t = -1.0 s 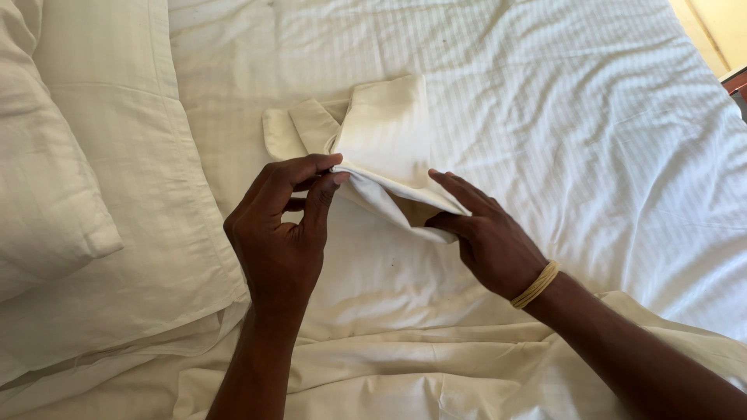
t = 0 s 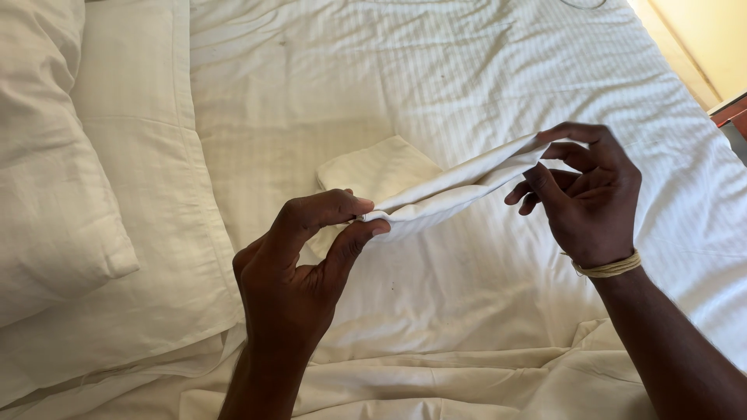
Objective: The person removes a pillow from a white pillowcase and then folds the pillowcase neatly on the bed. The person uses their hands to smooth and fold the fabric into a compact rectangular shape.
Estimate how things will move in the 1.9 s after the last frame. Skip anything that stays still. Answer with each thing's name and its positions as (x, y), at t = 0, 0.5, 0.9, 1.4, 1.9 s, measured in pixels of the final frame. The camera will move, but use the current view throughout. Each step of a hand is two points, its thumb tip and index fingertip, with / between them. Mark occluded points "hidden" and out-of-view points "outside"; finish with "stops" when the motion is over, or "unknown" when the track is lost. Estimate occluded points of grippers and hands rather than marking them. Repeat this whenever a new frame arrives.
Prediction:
white pillowcase: (438, 196) (469, 221) (452, 241) (370, 238) (450, 206)
left hand: (373, 218)/(352, 200) (497, 271)/(465, 169) (438, 214)/(465, 181) (291, 169)/(295, 160) (303, 200)/(295, 193)
right hand: (531, 168)/(532, 143) (495, 191)/(499, 168) (471, 224)/(469, 188) (481, 213)/(476, 199) (606, 126)/(609, 120)

